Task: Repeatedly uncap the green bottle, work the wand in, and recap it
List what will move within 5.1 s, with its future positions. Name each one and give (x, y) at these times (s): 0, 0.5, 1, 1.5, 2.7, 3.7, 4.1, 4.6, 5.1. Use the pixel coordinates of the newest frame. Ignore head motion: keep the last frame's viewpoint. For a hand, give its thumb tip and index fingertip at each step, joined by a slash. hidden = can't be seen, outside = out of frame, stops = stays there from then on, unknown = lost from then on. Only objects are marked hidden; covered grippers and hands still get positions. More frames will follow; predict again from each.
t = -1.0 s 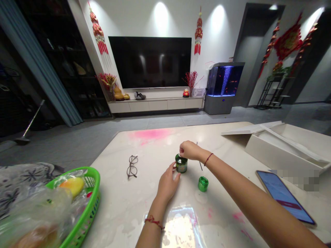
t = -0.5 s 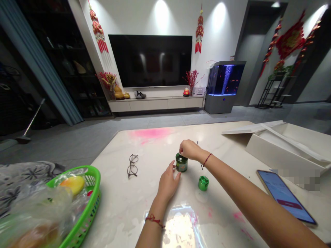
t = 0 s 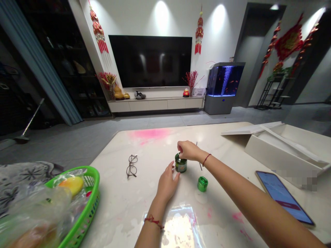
shiny green bottle cap: (202, 184) (202, 184) (203, 185) (182, 150) (180, 150) (184, 151) (185, 152) (183, 151) (179, 158)
thin white wand: (179, 154) (202, 144) (203, 163) stops
left hand: (179, 173)/(174, 161) (179, 173)/(174, 161) (179, 174)/(176, 162) (179, 174)/(176, 162) (179, 174)/(177, 162) (180, 174)/(178, 165) stops
right hand: (183, 153)/(180, 151) (204, 136)/(202, 135) (200, 191)/(202, 184) (186, 151)/(177, 147) (184, 156)/(177, 151) (182, 155)/(183, 150) (185, 155)/(182, 145) (180, 157)/(183, 153) (182, 164)/(173, 159)

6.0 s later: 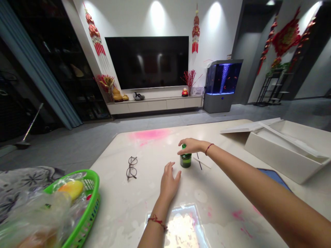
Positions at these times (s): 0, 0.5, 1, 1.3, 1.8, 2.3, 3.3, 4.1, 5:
thin black reed stick: (198, 157) (198, 157) (198, 151) (198, 151) (193, 164) (194, 153) stops
left hand: (179, 172)/(175, 163) (182, 174)/(178, 164) (183, 176)/(180, 164) (182, 177)/(180, 164) (183, 177)/(185, 177) (185, 178)/(188, 176) (173, 168)/(165, 179) (171, 168)/(166, 178) (172, 163)/(169, 182)
right hand: (181, 153)/(181, 147) (184, 152)/(180, 143) (203, 159)/(201, 158) (203, 157)/(201, 153) (196, 167)/(192, 165) (196, 172)/(192, 166) (195, 160)/(196, 169) (197, 161)/(195, 164) (199, 154)/(203, 172)

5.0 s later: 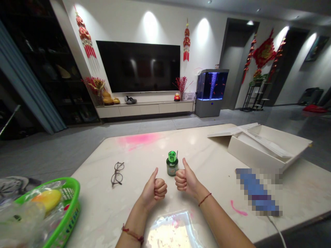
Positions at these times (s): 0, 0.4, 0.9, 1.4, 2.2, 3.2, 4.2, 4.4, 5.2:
dark green glass bottle: (172, 167) (172, 167) (173, 168) (172, 168) (170, 175) (173, 185) (175, 190) stops
shiny green bottle cap: (172, 156) (172, 156) (172, 156) (172, 157) (170, 164) (172, 173) (175, 178) stops
left hand: (157, 168)/(154, 187) (151, 173)/(146, 181) (153, 174)/(151, 178) (153, 173)/(153, 176) (152, 166)/(166, 166) (172, 186)/(171, 174) (175, 192)/(175, 177) (175, 192)/(175, 178) (176, 193)/(177, 180)
right hand: (184, 158)/(186, 176) (187, 163)/(187, 171) (169, 171)/(175, 160) (170, 172)/(175, 161) (169, 182)/(172, 169) (172, 194)/(173, 177) unknown

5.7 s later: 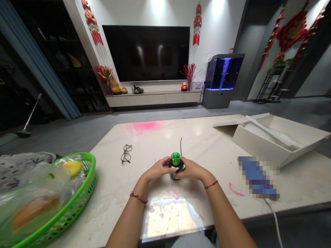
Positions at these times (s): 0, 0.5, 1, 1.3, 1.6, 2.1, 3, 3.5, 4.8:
left hand: (176, 170)/(178, 160) (177, 171)/(179, 163) (182, 171)/(180, 160) (181, 172)/(180, 160) (180, 173)/(180, 161) (179, 173)/(179, 162) (180, 182)/(177, 167) (179, 182)/(177, 171) (180, 182)/(178, 166)
right hand: (177, 178)/(174, 162) (172, 163)/(174, 156) (173, 164)/(175, 159) (173, 165)/(176, 159) (172, 161)/(177, 155) (171, 161)/(174, 157) (174, 166)/(176, 159) (174, 168)/(172, 158) (178, 167)/(177, 158)

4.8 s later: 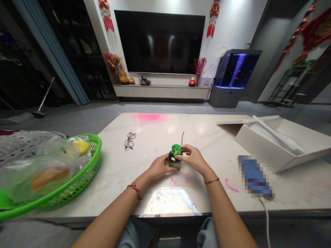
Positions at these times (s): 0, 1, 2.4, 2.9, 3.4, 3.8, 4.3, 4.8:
right hand: (176, 157)/(177, 149) (173, 158)/(174, 149) (173, 156)/(182, 153) (172, 155)/(180, 156) (174, 157)/(180, 155) (176, 158)/(180, 156) (176, 159)/(179, 154) (170, 153)/(181, 153)

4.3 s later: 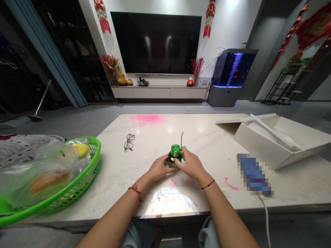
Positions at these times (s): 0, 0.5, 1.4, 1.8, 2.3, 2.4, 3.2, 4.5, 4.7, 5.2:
left hand: (177, 171)/(177, 158) (175, 169)/(174, 162) (177, 171)/(176, 161) (176, 171)/(177, 157) (177, 171)/(176, 159) (177, 171)/(176, 160) (171, 156)/(173, 153) stops
right hand: (176, 159)/(178, 154) (169, 154)/(181, 153) (172, 156)/(178, 153) stops

